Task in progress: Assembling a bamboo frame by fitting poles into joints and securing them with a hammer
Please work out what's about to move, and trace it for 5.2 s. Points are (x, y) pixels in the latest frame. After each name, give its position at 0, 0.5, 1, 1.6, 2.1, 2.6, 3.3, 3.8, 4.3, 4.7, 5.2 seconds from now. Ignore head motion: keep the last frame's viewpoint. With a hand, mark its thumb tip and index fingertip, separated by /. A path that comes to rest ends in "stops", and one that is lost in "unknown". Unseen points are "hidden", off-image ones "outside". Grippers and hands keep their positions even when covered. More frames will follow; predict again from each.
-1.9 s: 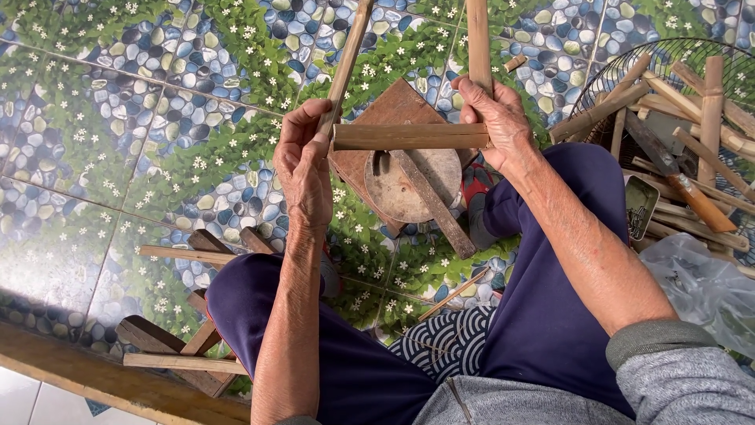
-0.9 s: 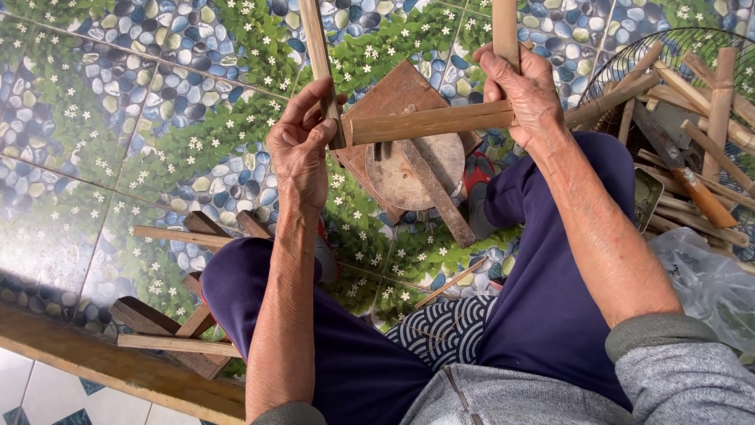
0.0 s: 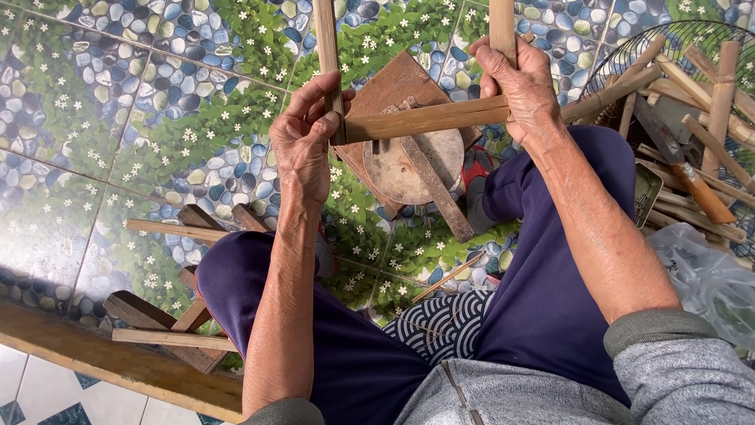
single bamboo slat: (327, 45) (329, 47) (324, 43) (318, 50) (301, 52) (306, 44) (316, 88) (319, 111) (313, 124) (328, 124) (332, 162)
L-shaped bamboo frame piece: (446, 116) (443, 118) (441, 119) (440, 123) (445, 120) (445, 106) (452, 95) (450, 95) (420, 112) (403, 123) (423, 101)
left hand: (339, 114)/(333, 77) (337, 116)/(333, 80) (332, 113)/(326, 78) (328, 114)/(313, 61) (321, 102)/(310, 75) (326, 123)/(338, 73) (318, 97)/(333, 74) (343, 105)/(339, 83) (335, 100)/(337, 98) (351, 104)/(349, 108) (332, 98)/(343, 92)
right hand: (482, 50)/(476, 50) (476, 52)/(470, 54) (476, 55)/(467, 55) (473, 57)/(463, 58) (475, 55)/(465, 60) (482, 49)/(470, 55) (472, 51)/(463, 49) (465, 58)/(458, 51) (457, 65)/(490, 31) (394, 141)/(388, 101) (405, 116)/(407, 83)

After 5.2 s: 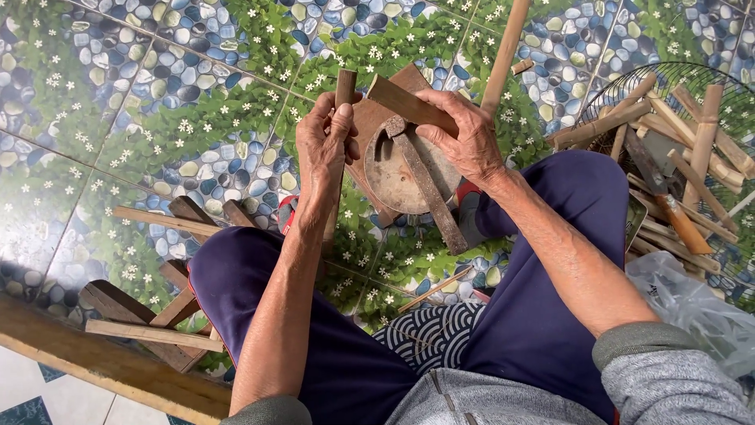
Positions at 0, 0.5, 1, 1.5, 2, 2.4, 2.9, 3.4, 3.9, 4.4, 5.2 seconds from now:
single bamboo slat: (337, 165) (335, 156) (320, 147) (301, 159) (311, 155) (313, 160) (328, 164) (325, 161) (329, 175) (347, 119) (281, 75)
L-shaped bamboo frame piece: (431, 114) (431, 115) (433, 109) (430, 106) (436, 110) (434, 107) (435, 107) (428, 107) (425, 111) (460, 99) (425, 127)
left hand: (344, 103)/(354, 98) (355, 109)/(362, 97) (357, 108)/(359, 85) (364, 120)/(363, 90) (371, 126)/(381, 97) (380, 126)/(383, 105) (357, 119)/(367, 105) (386, 132)/(391, 125) (403, 145)/(408, 134) (385, 115)/(385, 121) (326, 101)/(315, 88)
right hand: (413, 127)/(417, 95) (414, 127)/(419, 97) (420, 121)/(427, 91) (419, 121)/(427, 91) (428, 121)/(430, 92) (429, 119)/(430, 90) (430, 120)/(434, 89) (424, 118)/(424, 95) (415, 125)/(418, 108) (428, 104)/(436, 100) (418, 139)/(405, 104)

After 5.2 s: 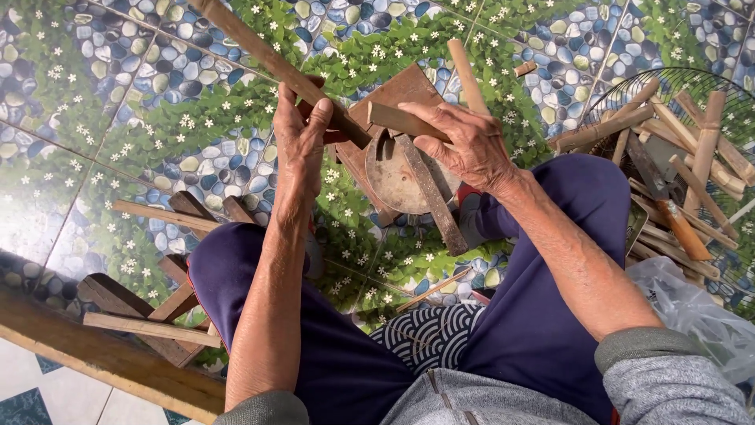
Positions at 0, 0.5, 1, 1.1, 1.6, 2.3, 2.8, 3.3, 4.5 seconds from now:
single bamboo slat: (283, 71) (299, 73) (306, 73) (307, 71) (321, 72) (332, 79) (344, 133) (350, 143) (335, 132)
L-shaped bamboo frame piece: (427, 126) (436, 130) (439, 133) (440, 134) (440, 134) (436, 141) (424, 183) stops
left hand: (328, 98)/(318, 84) (321, 100)/(320, 86) (327, 103)/(327, 89) (330, 105)/(328, 91) (343, 113)/(346, 103) (353, 118)/(351, 107) (360, 173)/(357, 166) (366, 176)/(362, 170) (345, 157)/(343, 152)
right hand: (420, 138)/(407, 102) (417, 141)/(402, 109) (411, 147)/(400, 116) (409, 148)/(399, 118) (411, 148)/(400, 119) (405, 160)/(398, 135) (397, 200)/(391, 186) (394, 202)/(398, 191) (390, 195)/(398, 182)

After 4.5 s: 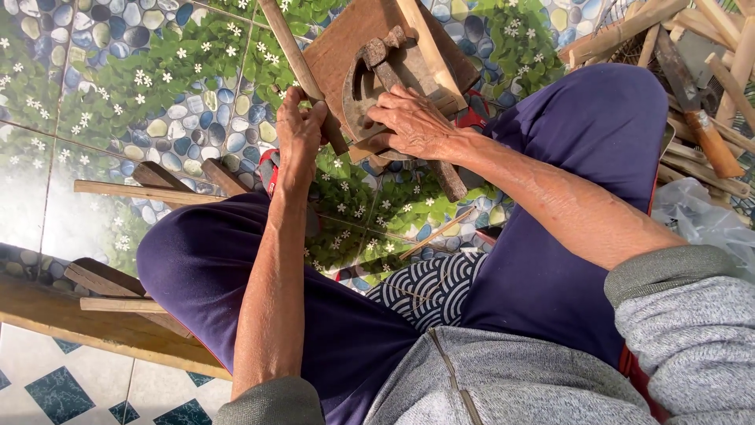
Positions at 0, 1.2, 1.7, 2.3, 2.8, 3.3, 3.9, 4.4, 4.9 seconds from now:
single bamboo slat: (300, 71) (299, 79) (280, 88) (339, 71) (258, 21) (262, 69) (293, 91) (286, 85) (294, 119)
L-shaped bamboo frame piece: (413, 128) (412, 128) (412, 128) (412, 128) (405, 123) (402, 98) (633, 77) (624, 71) (624, 71)
claw hammer with wooden handle: (409, 112) (409, 112) (409, 112) (409, 112) (409, 112) (409, 112) (409, 112) (409, 112) (401, 131)
left hand: (316, 101)/(313, 95) (256, 45)/(285, 15) (223, 54)/(250, 43) (359, 56)/(354, 69) (273, 36)/(289, 22) (258, 29)/(277, 22) (283, 34)/(296, 32) (266, 33)/(287, 22) (277, 53)/(291, 30)
right hand: (374, 140)/(381, 123) (353, 159)/(351, 177) (351, 152)/(353, 168) (437, 37)/(416, 67) (440, 116)/(425, 102) (432, 90)/(440, 83) (616, 101)/(631, 101) (467, 77)/(454, 64) (395, 122)/(391, 118)

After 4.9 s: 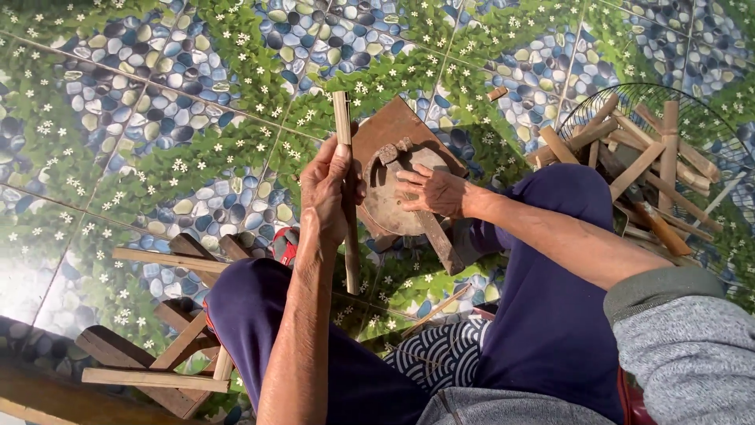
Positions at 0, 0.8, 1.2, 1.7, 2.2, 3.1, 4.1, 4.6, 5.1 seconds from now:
single bamboo slat: (348, 191) (304, 185) (364, 203) (396, 198) (401, 199) (389, 196) (367, 224) (337, 247) (358, 239)
claw hammer with wooden handle: (419, 207) (393, 135) (496, 97) (504, 96) (519, 93) (514, 108) (486, 146) (451, 164) (473, 152)
left hand: (344, 146)/(353, 131) (282, 141)/(290, 131) (364, 152)/(372, 134) (401, 154)/(405, 136) (410, 158)/(415, 139) (417, 169)/(421, 151) (409, 212)/(399, 221) (398, 241)/(403, 238) (377, 228)/(402, 227)
right hand: (412, 201)/(408, 198) (386, 146)/(387, 132) (535, 43)/(510, 30) (544, 35)/(513, 25) (586, 37)/(559, 15) (568, 41)/(540, 34) (483, 82)/(465, 91) (429, 115)/(412, 130) (463, 91)/(445, 108)

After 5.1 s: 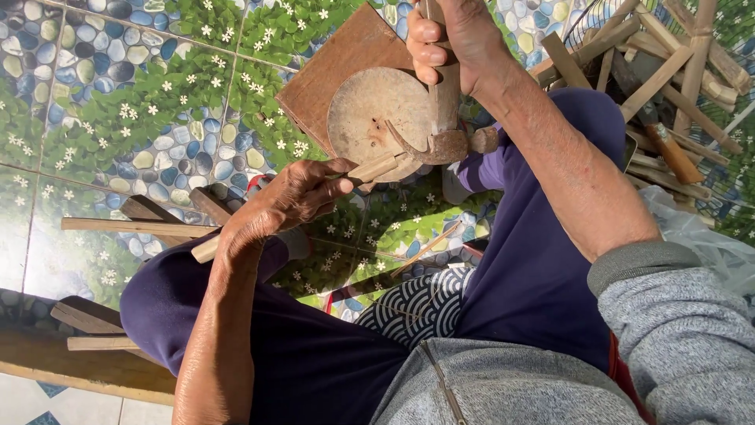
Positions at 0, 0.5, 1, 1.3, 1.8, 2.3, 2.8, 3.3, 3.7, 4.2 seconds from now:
single bamboo slat: (295, 208) (296, 196) (281, 148) (277, 161) (286, 163) (267, 137) (269, 136) (275, 157) stops
claw hammer with wooden handle: (445, 80) (456, 60) (430, 76) (450, 57) (449, 51) (381, 53) (393, 74) (370, 84) (370, 79) (372, 77)
left hand: (312, 196)/(354, 185) (346, 174)/(331, 195) (349, 159)/(348, 141) (331, 140)/(339, 136) (334, 129)/(338, 128) (291, 94)/(290, 97) (297, 95)/(295, 99) (320, 109)/(318, 112) (320, 110)/(316, 116) (315, 105)/(314, 117)
right hand: outside/(408, 20) outside outside/(392, 16) outside outside (358, 26)/(365, 47) (374, 66)/(402, 56) (342, 89)/(334, 58) (340, 91)/(348, 76) (340, 81)/(354, 82)

